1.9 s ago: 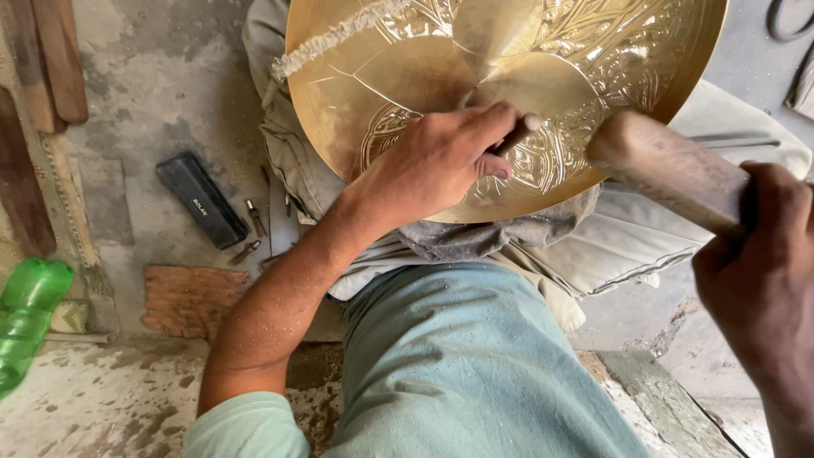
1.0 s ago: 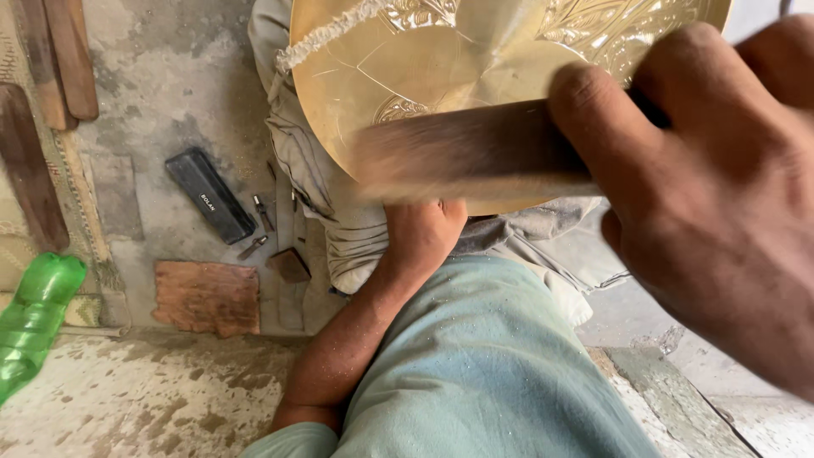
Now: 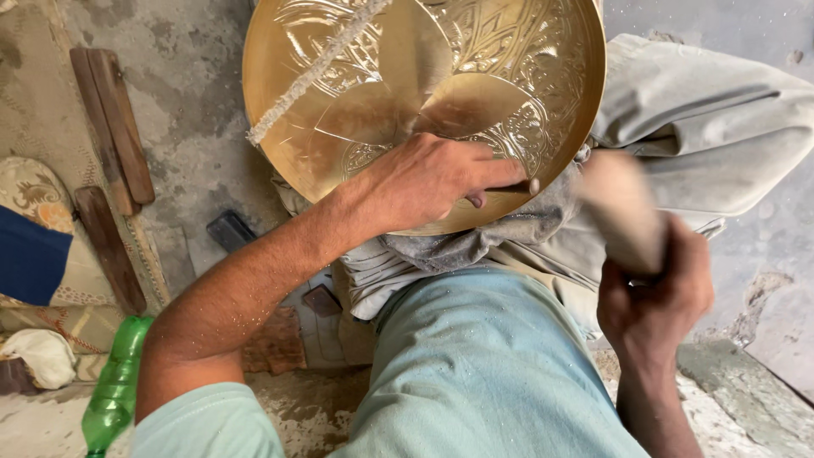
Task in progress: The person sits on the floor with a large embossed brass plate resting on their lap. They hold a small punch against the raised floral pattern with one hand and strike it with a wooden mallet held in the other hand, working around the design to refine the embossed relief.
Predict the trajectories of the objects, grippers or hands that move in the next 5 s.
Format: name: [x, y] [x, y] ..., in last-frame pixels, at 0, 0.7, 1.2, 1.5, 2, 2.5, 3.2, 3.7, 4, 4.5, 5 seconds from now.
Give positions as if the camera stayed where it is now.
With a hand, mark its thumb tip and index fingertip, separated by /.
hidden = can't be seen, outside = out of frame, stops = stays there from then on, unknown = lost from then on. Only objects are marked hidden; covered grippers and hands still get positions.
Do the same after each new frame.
round embossed brass plate: [424, 92] [424, 92] [424, 92] [424, 92] [424, 92] [424, 92] [424, 92] [424, 92] [412, 82] [506, 54] [491, 44]
small metal punch: [515, 186] [410, 137] [414, 202] [459, 157] [452, 159] [421, 162] [514, 195] [517, 176] [275, 150] [270, 94] [385, 131]
wooden bar mallet: [628, 219] [652, 188] [476, 151] [609, 129] [567, 128] [520, 113] [599, 226] [686, 195] [561, 89] [634, 109] [680, 105]
left hand: [474, 184]/[521, 174] [441, 153]/[426, 142] [443, 177]/[422, 164] [472, 174]/[463, 146] [464, 171]/[458, 149] [453, 167]/[433, 159] [484, 184]/[518, 183] [489, 184]/[519, 168] [320, 137]/[295, 126] [295, 124]/[279, 95] [435, 145]/[414, 104]
right hand: [608, 259]/[651, 224] [661, 225]/[685, 192] [607, 154]/[563, 80] [690, 148]/[650, 80] [638, 166]/[648, 108] [629, 115]/[581, 40] [618, 230]/[643, 204] [626, 210]/[667, 179] [553, 132]/[611, 84] [583, 137]/[646, 116] [611, 151]/[672, 113]

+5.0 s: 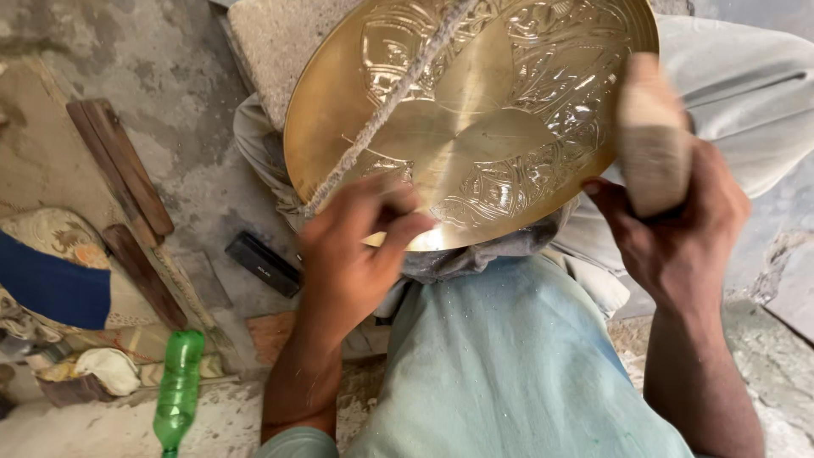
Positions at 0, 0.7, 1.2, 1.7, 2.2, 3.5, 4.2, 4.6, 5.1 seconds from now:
round embossed brass plate: [468, 112] [469, 131] stops
small metal punch: [382, 214] [470, 180] [468, 185] [487, 191] [539, 229] [530, 210] [478, 193] [483, 185] [451, 189]
wooden bar mallet: [654, 142] [624, 176] [582, 122] [590, 176] [633, 253] [620, 223] [597, 162] [627, 150] [635, 136]
left hand: [426, 220]/[403, 187] [490, 201]/[466, 163] [489, 203]/[466, 177] [499, 207]/[487, 173] [515, 234]/[544, 214] [507, 214]/[534, 197] [489, 207]/[475, 179] [497, 205]/[483, 178] [483, 201]/[455, 190]
right hand: [593, 185]/[647, 150] [682, 205]/[698, 158] [643, 174]/[649, 102] [675, 199]/[678, 150] [632, 290]/[657, 247] [645, 242]/[674, 209] [690, 186]/[674, 136] [706, 192]/[686, 134] [727, 157]/[711, 104]

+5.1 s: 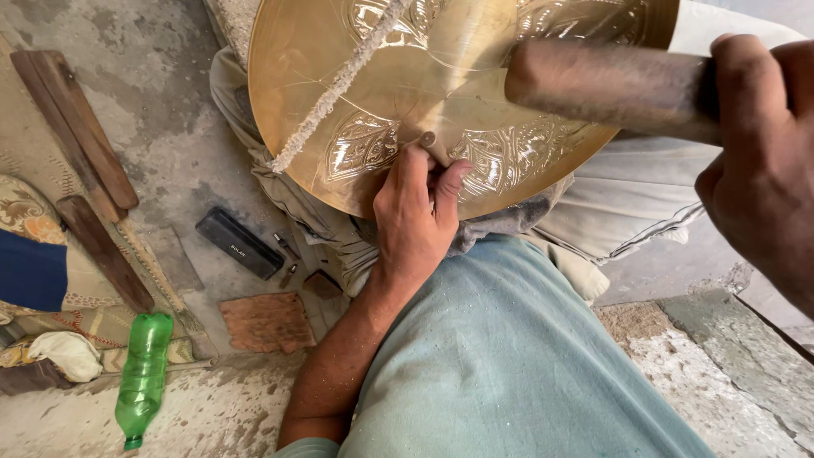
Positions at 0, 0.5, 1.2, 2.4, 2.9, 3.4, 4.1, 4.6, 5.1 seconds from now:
small metal punch: [434, 149] [476, 153] [537, 216] [452, 147] [439, 147] [443, 145] [528, 169] [522, 174] [438, 177]
wooden bar mallet: [636, 92] [596, 126] [602, 244] [626, 133] [605, 155] [644, 69] [634, 199] [623, 193] [568, 143]
left hand: [468, 163]/[439, 151] [490, 170]/[474, 139] [511, 209]/[536, 203] [474, 167]/[449, 143] [468, 166]/[445, 145] [477, 169]/[447, 163] [502, 180]/[526, 160] [500, 185]/[527, 161] [472, 168]/[449, 150]
right hand: [732, 116]/[722, 50] [688, 141]/[686, 83] [605, 243]/[646, 203] [676, 161]/[695, 99] [708, 169]/[678, 98] [728, 117]/[742, 34] [662, 237]/[680, 183] [655, 220]/[687, 172] [671, 137]/[653, 78]

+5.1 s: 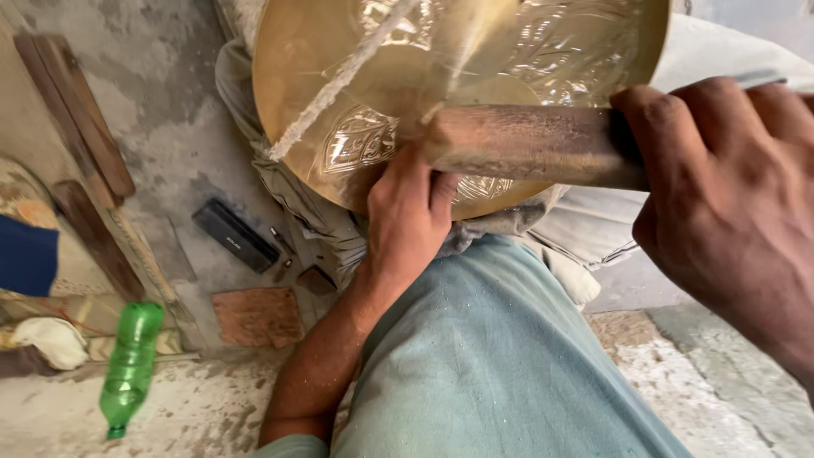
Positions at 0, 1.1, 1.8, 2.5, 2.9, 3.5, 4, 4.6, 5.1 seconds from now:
small metal punch: [431, 176] [211, 241] [426, 154] [455, 149] [449, 151] [445, 150] stops
wooden bar mallet: [560, 146] [761, 141] [715, 187] [582, 93] [607, 61] [561, 118] [593, 66] [556, 116] [572, 104]
left hand: [465, 168]/[443, 149] [243, 231]/[219, 228] [455, 170]/[430, 143] [467, 170]/[451, 140] [463, 173]/[447, 145] [458, 173]/[441, 148] [456, 175]/[441, 143] [456, 174]/[441, 149] [455, 176]/[440, 153]
right hand: [661, 144]/[645, 85] [680, 171]/[724, 149] [664, 183]/[687, 181] [646, 150]/[652, 94] [632, 151]/[654, 76] [637, 142]/[629, 77] [625, 130]/[653, 63] [629, 154]/[638, 86] [626, 154]/[631, 82]

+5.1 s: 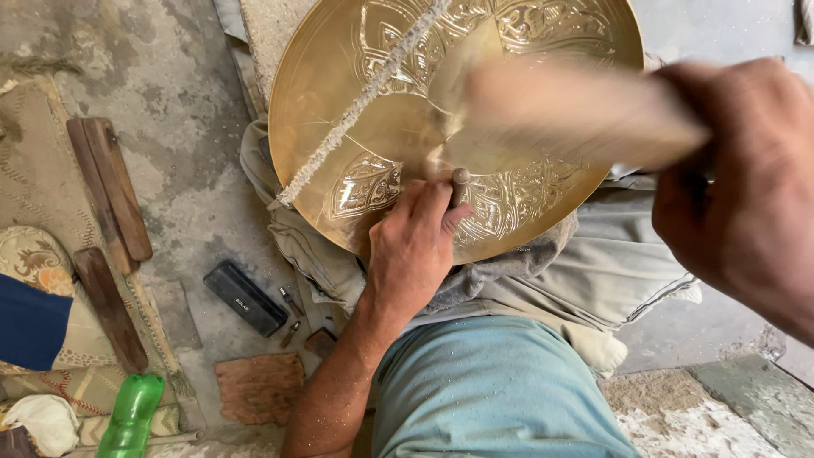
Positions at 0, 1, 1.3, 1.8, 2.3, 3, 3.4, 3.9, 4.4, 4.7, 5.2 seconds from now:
small metal punch: [458, 187] [452, 185] [451, 189] [451, 199] [445, 197] [416, 184] [450, 193] [453, 191] [459, 191] [459, 193] [409, 195]
wooden bar mallet: [598, 114] [593, 137] [720, 93] [562, 159] [559, 149] [619, 145] [642, 109] [652, 130] [617, 127] [623, 137] [591, 142]
left hand: [472, 209]/[454, 186] [467, 208]/[446, 183] [466, 210]/[448, 182] [467, 210]/[447, 188] [460, 207]/[442, 183] [445, 208]/[421, 186] [467, 218]/[451, 173] [464, 219]/[450, 177] [468, 219]/[456, 178] [467, 220]/[460, 178] [441, 211]/[416, 193]
right hand: [668, 164]/[664, 80] [678, 159]/[647, 95] [678, 154]/[641, 85] [652, 159]/[627, 103] [642, 152]/[620, 101] [710, 183]/[673, 112] [688, 159]/[669, 106] [670, 168]/[642, 113] [667, 168]/[634, 110] [673, 181]/[636, 121] [685, 181]/[649, 120]

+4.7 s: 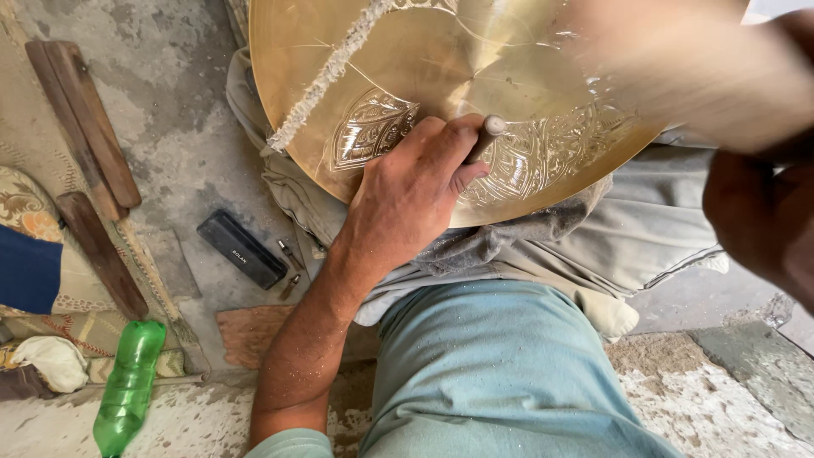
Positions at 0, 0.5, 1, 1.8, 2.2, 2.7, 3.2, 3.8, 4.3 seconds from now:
small metal punch: [485, 137] [426, 138] [440, 148] [438, 144] [433, 140] [434, 136] [431, 138] [428, 143] [435, 139]
wooden bar mallet: [700, 70] [652, 78] [583, 74] [564, 74] [639, 22] [713, 21] [559, 61] [557, 56] [563, 63]
left hand: [491, 170]/[488, 118] [462, 158]/[435, 135] [465, 160]/[438, 126] [465, 159]/[434, 130] [462, 159]/[433, 134] [458, 159]/[430, 125] [457, 161]/[426, 126] [455, 164]/[425, 127] [460, 163]/[431, 124]
right hand: [752, 130]/[725, 48] [764, 131]/[739, 48] [731, 94]/[701, 7] [714, 82]/outside [703, 79]/outside [689, 86]/[702, 1] [699, 84]/[621, 4] [694, 92]/[631, 5] [711, 87]/outside

